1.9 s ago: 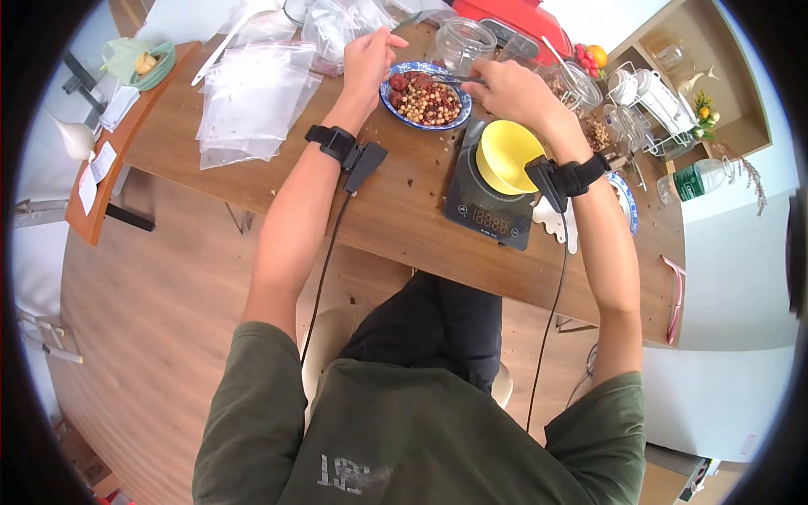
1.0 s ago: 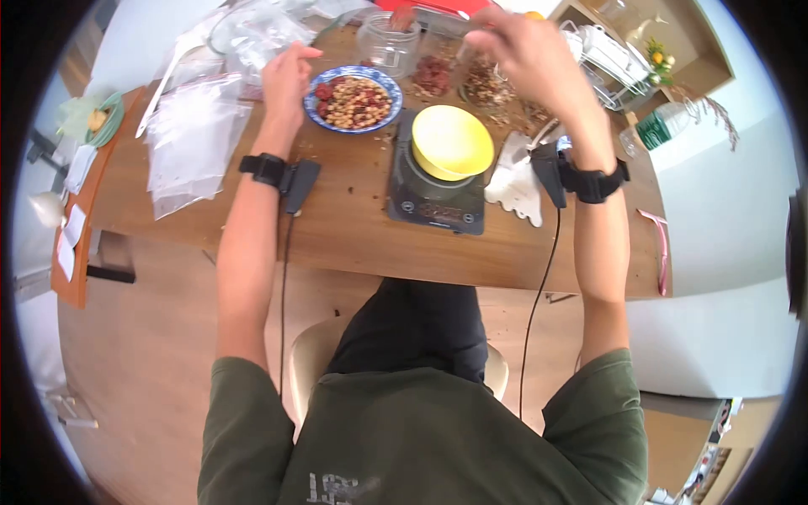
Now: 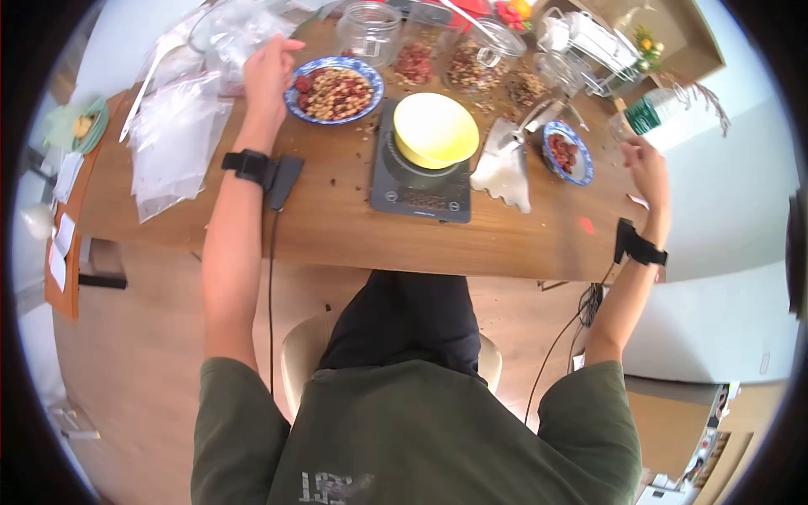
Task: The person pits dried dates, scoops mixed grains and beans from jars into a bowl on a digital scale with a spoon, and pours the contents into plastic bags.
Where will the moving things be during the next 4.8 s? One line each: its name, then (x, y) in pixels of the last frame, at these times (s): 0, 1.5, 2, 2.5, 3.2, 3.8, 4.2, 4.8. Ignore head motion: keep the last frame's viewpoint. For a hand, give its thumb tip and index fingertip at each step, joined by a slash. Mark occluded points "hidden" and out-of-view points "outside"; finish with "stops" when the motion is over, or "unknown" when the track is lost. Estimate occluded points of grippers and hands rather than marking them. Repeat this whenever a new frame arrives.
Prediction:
metal tongs: (620, 141) (375, 84) (365, 68) (362, 75) (366, 66) (406, 45) (653, 85) (627, 130)
dried red date: hidden hidden hidden (321, 80) (328, 73) (360, 44) (633, 56) hidden
right hand: (622, 146)/(625, 145) (390, 91)/(392, 78) (377, 75)/(386, 64) (379, 76)/(384, 64) (385, 71)/(391, 62) (432, 59)/(441, 44) (662, 115)/(663, 106) (629, 142)/(632, 137)

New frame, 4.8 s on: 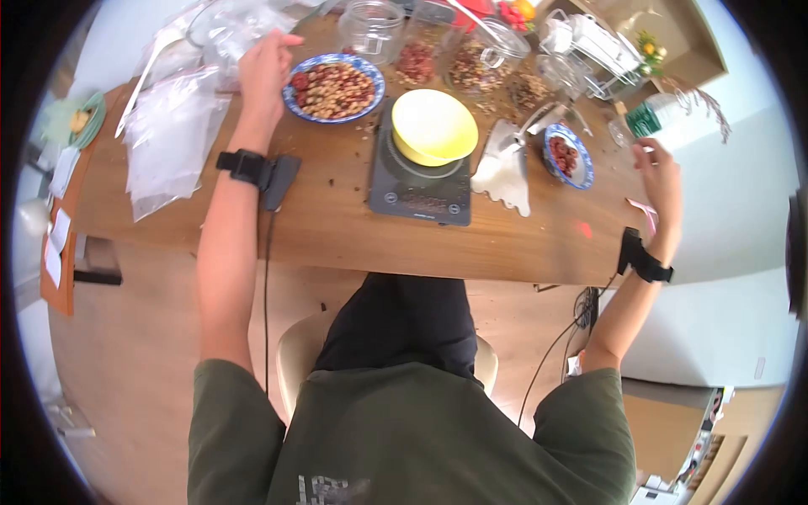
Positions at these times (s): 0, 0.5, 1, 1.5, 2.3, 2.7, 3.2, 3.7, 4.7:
metal tongs: (630, 136) (374, 49) (355, 59) (354, 52) (382, 38) (636, 64) (606, 156) (440, 64) (382, 36)
dried red date: hidden hidden (318, 70) (317, 71) (336, 45) (607, 31) hidden hidden hidden
dried red date: (300, 81) (300, 81) (300, 81) (300, 81) (300, 81) (300, 81) (300, 81) (300, 81) (344, 40)
right hand: (632, 149)/(635, 143) (400, 54)/(410, 42) (372, 65)/(379, 57) (371, 56)/(381, 49) (409, 47)/(413, 34) (648, 97)/(648, 86) (616, 164)/(616, 160) (475, 78)/(477, 62) (410, 47)/(416, 35)

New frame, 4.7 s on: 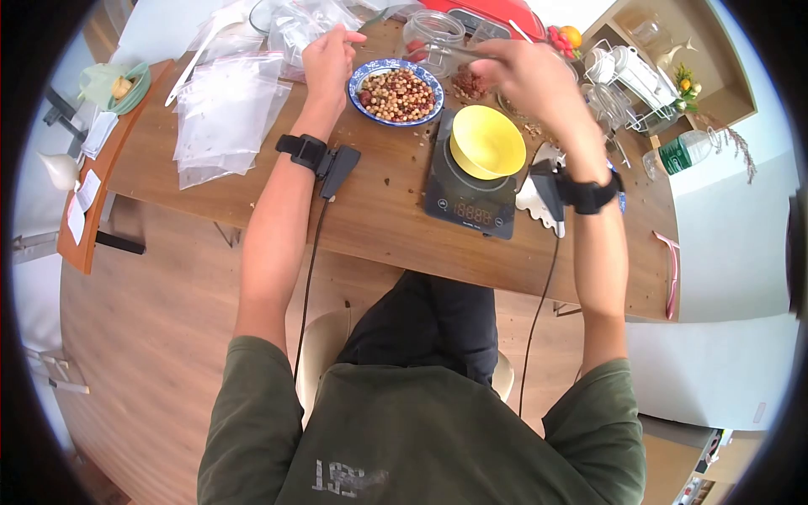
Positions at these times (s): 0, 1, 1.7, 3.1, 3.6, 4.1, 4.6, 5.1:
metal tongs: (454, 52) (623, 194) (648, 114) (414, 72) (400, 84) (394, 82) (564, 50) (642, 196)
dried red date: (417, 49) (606, 184) hidden hidden hidden hidden hidden hidden
dried red date: (365, 97) (365, 97) (365, 97) hidden hidden hidden (523, 24) (624, 179)
right hand: (480, 66)/(484, 55) (632, 202)/(631, 201) (660, 141)/(663, 124) (436, 81)/(438, 68) (420, 92)/(430, 81) (416, 93)/(426, 89) (598, 79)/(601, 60) (654, 208)/(653, 204)

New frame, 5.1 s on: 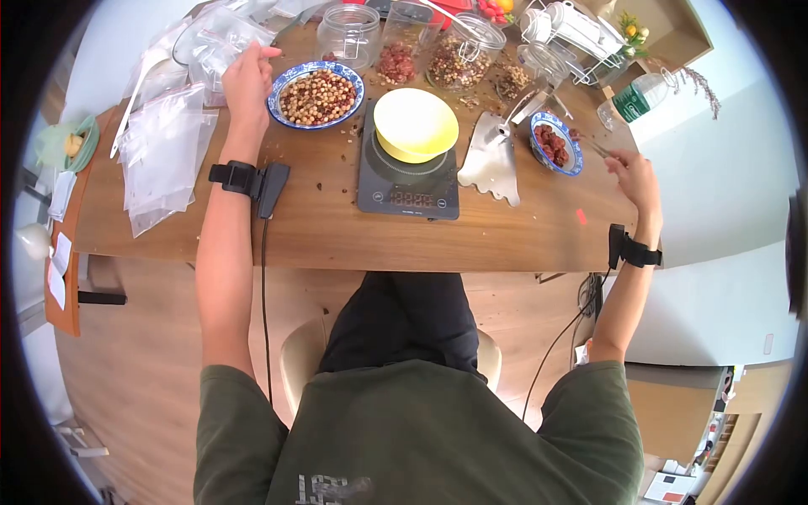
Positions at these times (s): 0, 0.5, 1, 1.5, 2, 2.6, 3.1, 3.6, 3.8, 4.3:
metal tongs: (598, 148) (616, 130) (389, 74) (343, 90) (350, 73) (326, 80) (347, 71) (323, 81) (330, 83) (319, 76)
right hand: (613, 158)/(612, 154) (619, 141)/(621, 136) (415, 82)/(421, 68) (354, 96)/(360, 86) (368, 76)/(385, 68) (348, 81)/(352, 71) (362, 73)/(366, 63) (345, 81)/(346, 69) (348, 83)/(348, 72) (344, 73)/(344, 65)

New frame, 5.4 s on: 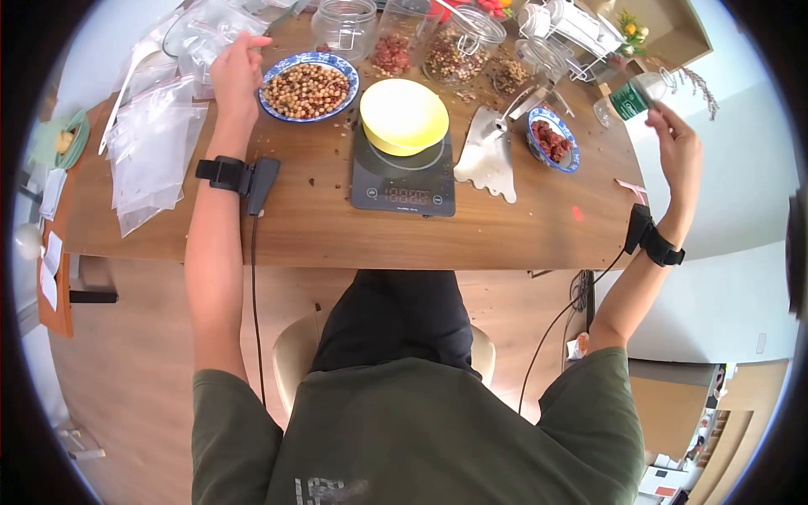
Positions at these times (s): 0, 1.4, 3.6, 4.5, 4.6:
metal tongs: (646, 100) (323, 77) (331, 64) (465, 60) (550, 109)
right hand: (652, 111)/(653, 102) (345, 76)/(357, 73) (352, 66)/(363, 61) (495, 85)/(500, 64) (568, 137)/(568, 121)

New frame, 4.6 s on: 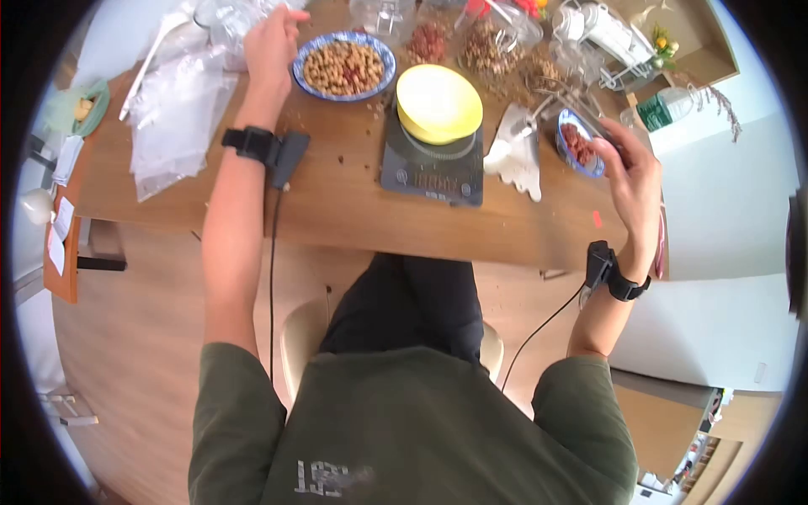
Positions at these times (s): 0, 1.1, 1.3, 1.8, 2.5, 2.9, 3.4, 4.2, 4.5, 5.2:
metal tongs: (583, 111) (561, 182) (556, 176) (564, 199) stops
blue patterned plate of mixed beans: (343, 67) (343, 67) (344, 67) (344, 66) outside outside (561, 5) (566, 22) stops
left hand: (284, 7)/(306, 14) (294, 42)/(290, 62) (311, 61)/(306, 81) (318, 81)/(325, 96) outside/(349, 6) outside (559, 3)/(557, 10) (575, 13)/(575, 20) (576, 16)/(578, 19) (578, 15)/(566, 6)
right hand: (599, 140)/(600, 125) (568, 200)/(577, 196) (567, 198)/(576, 192) (612, 172)/(615, 171) (662, 139)/(655, 132) (678, 89)/(664, 86) (620, 36)/(596, 34) (607, 30)/(587, 36) (604, 33)/(588, 41) (601, 32)/(589, 39)

